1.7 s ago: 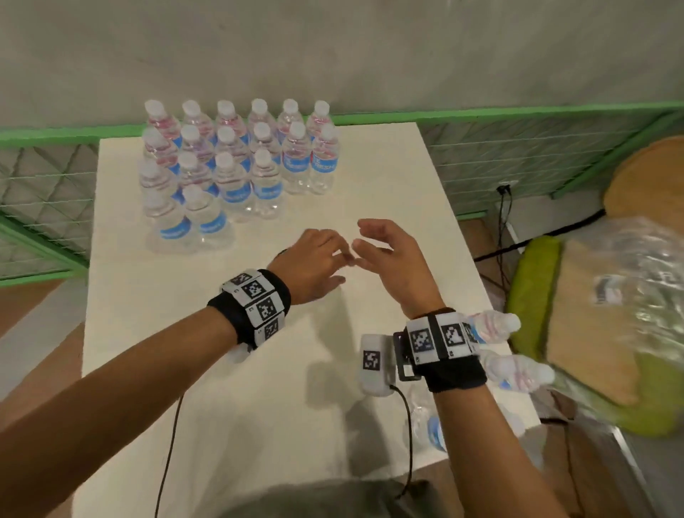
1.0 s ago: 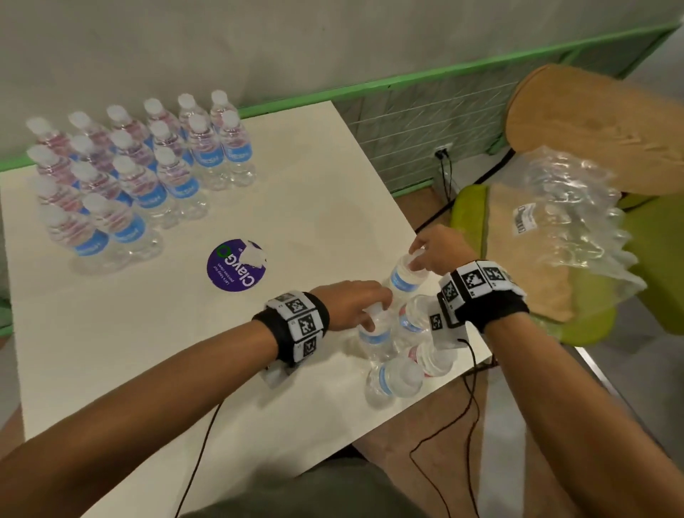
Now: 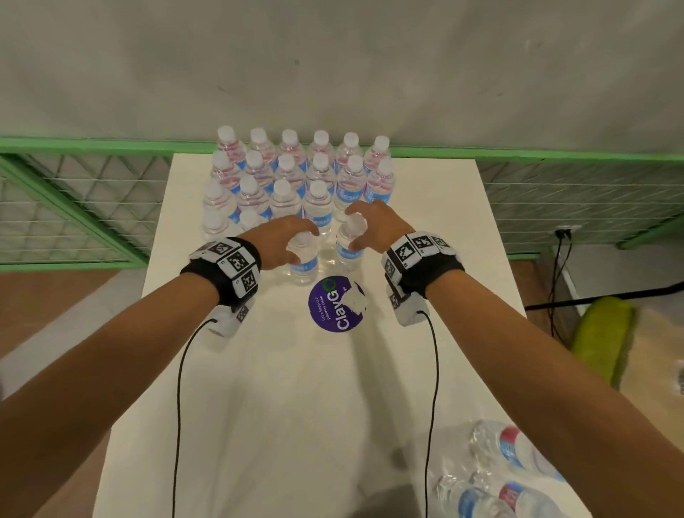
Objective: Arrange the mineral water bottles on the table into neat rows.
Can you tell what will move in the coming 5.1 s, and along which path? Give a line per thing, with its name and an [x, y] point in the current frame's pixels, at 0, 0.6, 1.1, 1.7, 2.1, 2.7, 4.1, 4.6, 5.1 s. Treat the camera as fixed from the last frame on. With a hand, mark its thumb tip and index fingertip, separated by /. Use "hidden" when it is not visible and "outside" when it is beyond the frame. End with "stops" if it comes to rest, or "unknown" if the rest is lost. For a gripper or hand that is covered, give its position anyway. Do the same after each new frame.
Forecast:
small clear water bottle with white cap: [303, 257] [297, 247] [294, 243] [293, 240] [292, 240] [287, 227] stops
small clear water bottle with white cap: [349, 241] [348, 227] [345, 212] stops
small clear water bottle with white cap: [470, 502] [470, 502] [470, 502] [470, 502] [470, 502] [470, 502] [438, 427] [328, 280] [323, 283]
small clear water bottle with white cap: [506, 444] [506, 444] [506, 444] [506, 444] [506, 444] [506, 444] [513, 444] [403, 282] [393, 267]
left hand: [298, 260]/[315, 233] [295, 242]/[304, 219] [290, 235]/[302, 214] [287, 228]/[294, 206] [286, 227]/[288, 208] [369, 281]/[379, 258] [472, 435]/[475, 416] [339, 262]/[335, 251] [335, 284]/[338, 255]
right hand: [351, 248]/[349, 217] [347, 235]/[360, 208] [347, 219]/[356, 193] [346, 219]/[357, 191] [348, 220]/[363, 190] [409, 263]/[424, 244] [523, 430]/[526, 417] [420, 269]/[415, 259] [393, 279]/[404, 248]

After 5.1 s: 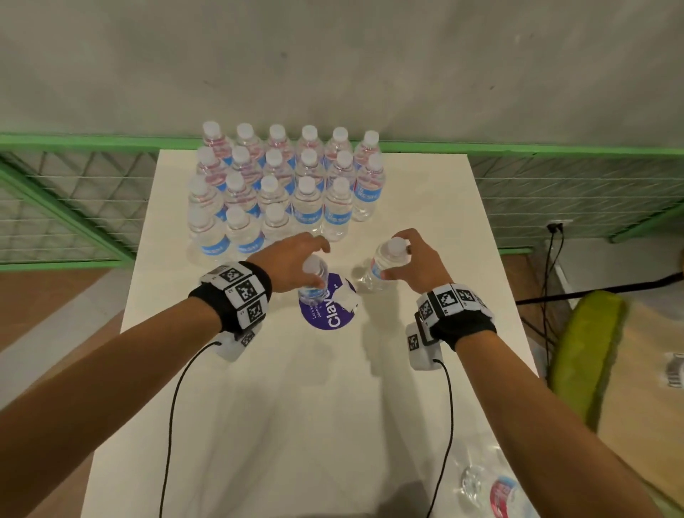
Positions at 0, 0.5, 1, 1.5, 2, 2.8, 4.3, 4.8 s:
small clear water bottle with white cap: [313, 281] [319, 260] [315, 239] [316, 240] [317, 239] [317, 239] [317, 239] hidden
small clear water bottle with white cap: [384, 264] [382, 241] [369, 213] [367, 212] [368, 204] stops
small clear water bottle with white cap: [496, 493] [496, 493] [496, 493] [496, 493] [496, 493] [516, 496] [357, 283] [347, 242]
small clear water bottle with white cap: hidden hidden hidden hidden hidden [575, 486] [400, 282] [384, 240]
left hand: [324, 281]/[327, 252] [318, 256]/[328, 237] [310, 234]/[324, 213] [313, 237]/[323, 214] [317, 241]/[330, 210] outside [366, 289]/[366, 260] [347, 247]/[361, 220]
right hand: [383, 276]/[394, 245] [384, 250]/[396, 225] [372, 222]/[384, 204] [367, 221]/[381, 203] [385, 227]/[402, 212] [570, 479]/[581, 455] [404, 294]/[403, 257] [379, 256]/[387, 220]

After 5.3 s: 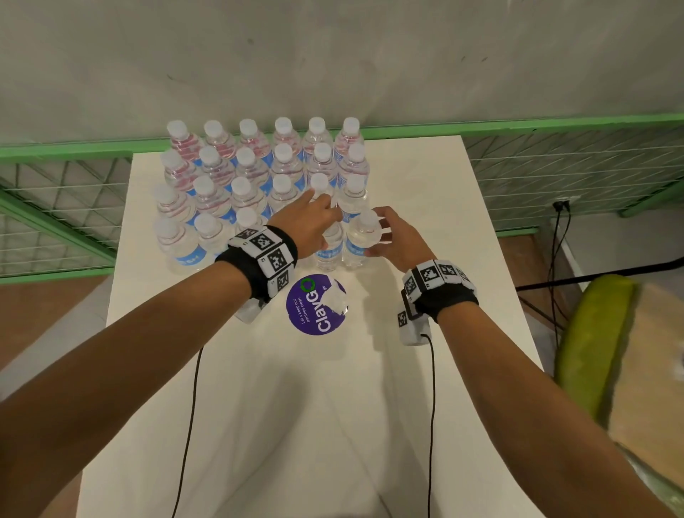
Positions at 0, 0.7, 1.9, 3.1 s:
left hand: [323, 242]/[337, 213] [327, 239]/[336, 203] [351, 231]/[349, 198] [363, 221]/[355, 201]
right hand: [364, 254]/[369, 218] [363, 248]/[371, 216] [396, 224]/[378, 199] [370, 203]/[359, 174]

